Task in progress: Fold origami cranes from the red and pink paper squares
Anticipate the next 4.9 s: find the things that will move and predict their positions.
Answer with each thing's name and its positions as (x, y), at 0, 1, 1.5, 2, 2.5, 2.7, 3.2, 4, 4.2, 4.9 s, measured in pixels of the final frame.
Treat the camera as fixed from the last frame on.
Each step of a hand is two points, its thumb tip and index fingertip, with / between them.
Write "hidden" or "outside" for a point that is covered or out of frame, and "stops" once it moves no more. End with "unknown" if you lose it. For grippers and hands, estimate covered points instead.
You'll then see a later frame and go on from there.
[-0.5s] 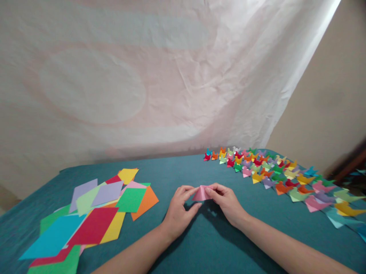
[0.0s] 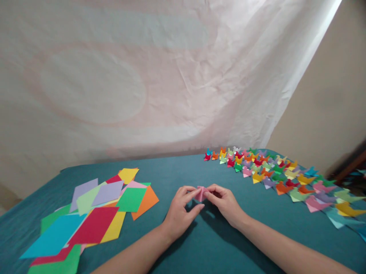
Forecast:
folded pink origami paper: (200, 194) (200, 195) (199, 195) (199, 194) (199, 195) (199, 195) (198, 196) (202, 201) (203, 202) (203, 206)
left hand: (203, 206)/(204, 189) (202, 206)/(207, 195) (201, 204)/(206, 199) (200, 204)/(206, 201) (200, 203)/(207, 202) (200, 203)/(206, 202) (200, 201)/(202, 200) (200, 199)/(200, 204) (200, 199)/(197, 205) (199, 202)/(200, 197)
right hand: (205, 192)/(203, 195) (202, 200)/(198, 201) (203, 200)/(199, 206) (203, 201)/(198, 206) (204, 203)/(196, 206) (203, 202)/(196, 205) (204, 202)/(196, 201) (205, 197)/(201, 201) (206, 195)/(204, 202) (203, 196)/(203, 204)

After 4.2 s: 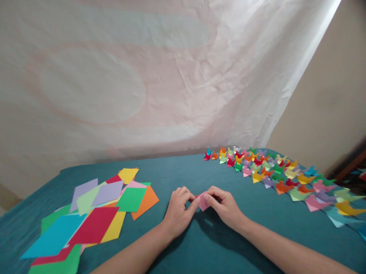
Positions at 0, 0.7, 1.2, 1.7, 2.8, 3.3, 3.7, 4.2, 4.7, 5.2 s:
left hand: (200, 199)/(197, 205) (199, 202)/(200, 197) (198, 203)/(200, 202) (199, 205)/(201, 205) (197, 207)/(204, 200) stops
right hand: (206, 195)/(204, 202) (203, 196)/(203, 204) (202, 196)/(204, 202) (202, 198)/(204, 199) (211, 207)/(202, 207) (211, 207)/(201, 205) (211, 207)/(201, 206) (210, 209)/(201, 208) (210, 210)/(201, 210) (208, 215)/(201, 215)

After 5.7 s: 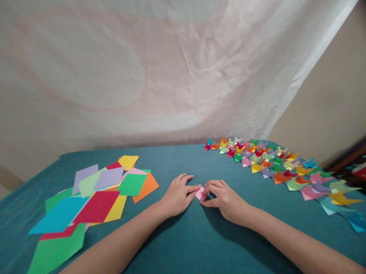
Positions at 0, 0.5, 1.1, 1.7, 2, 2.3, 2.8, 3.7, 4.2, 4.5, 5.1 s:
left hand: (197, 193)/(202, 188) (197, 193)/(203, 187) (197, 194)/(202, 187) (195, 194)/(202, 185) (196, 194)/(202, 186) (197, 197)/(203, 190) (196, 207)/(201, 198) (196, 201)/(202, 194) (197, 197)/(205, 193) (203, 203)/(202, 201) (199, 199)/(201, 200)
right hand: (208, 204)/(200, 208) (211, 191)/(201, 193) (213, 203)/(201, 203) (213, 195)/(202, 194) (216, 198)/(204, 199) (217, 201)/(207, 202) (211, 207)/(203, 203) (215, 192)/(206, 188) (210, 194)/(205, 195) (211, 195)/(207, 199) (209, 194)/(209, 198)

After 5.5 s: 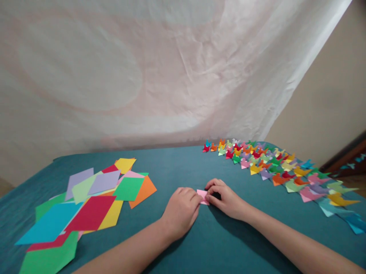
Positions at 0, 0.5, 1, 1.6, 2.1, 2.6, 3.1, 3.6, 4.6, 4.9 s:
left hand: (200, 205)/(202, 203) (199, 211)/(202, 205) (200, 210)/(202, 206) (201, 209)/(202, 207) (199, 210)/(204, 203) (199, 208)/(203, 204) (199, 209)/(204, 200) (198, 208)/(205, 200) (197, 207)/(198, 205) (198, 205)/(197, 208)
right hand: (207, 197)/(209, 201) (208, 197)/(208, 200) (209, 195)/(209, 199) (208, 195)/(208, 198) (208, 196)/(208, 197) (210, 191)/(209, 192) (209, 196)/(209, 189) (211, 196)/(208, 187) (208, 203)/(206, 202) (208, 202)/(206, 203)

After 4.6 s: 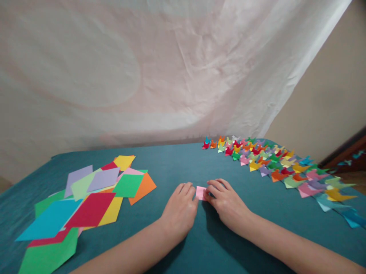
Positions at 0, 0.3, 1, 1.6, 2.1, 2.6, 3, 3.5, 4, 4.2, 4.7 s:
left hand: (197, 203)/(197, 201) (198, 201)/(196, 204) (194, 196)/(203, 187) (192, 194)/(202, 194) (193, 192)/(197, 192) (200, 198)/(200, 199) (201, 199)/(200, 199) (198, 194)/(198, 197) (199, 197)/(199, 197) (198, 196)/(198, 197) (197, 193)/(197, 195)
right hand: (207, 199)/(206, 199) (207, 198)/(206, 199) (211, 206)/(203, 197) (214, 205)/(203, 198) (204, 204)/(200, 198) (205, 198)/(201, 196) (205, 198)/(201, 200) (204, 192)/(203, 197) (203, 195)/(204, 196) (203, 195)/(203, 196) (205, 196)/(203, 197)

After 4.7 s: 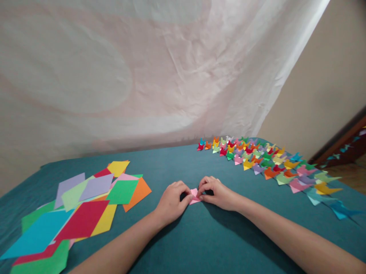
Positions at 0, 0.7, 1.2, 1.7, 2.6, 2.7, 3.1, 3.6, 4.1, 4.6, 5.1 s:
left hand: (192, 196)/(192, 198) (192, 195)/(191, 198) (195, 203)/(200, 194) (206, 221)/(199, 195) (204, 221)/(199, 195) (204, 222)/(199, 196) stops
right hand: (201, 198)/(198, 199) (197, 197)/(200, 199) (198, 196)/(201, 199) (200, 196)/(200, 197) (205, 204)/(196, 200) (205, 204)/(196, 201) (205, 205)/(196, 201) stops

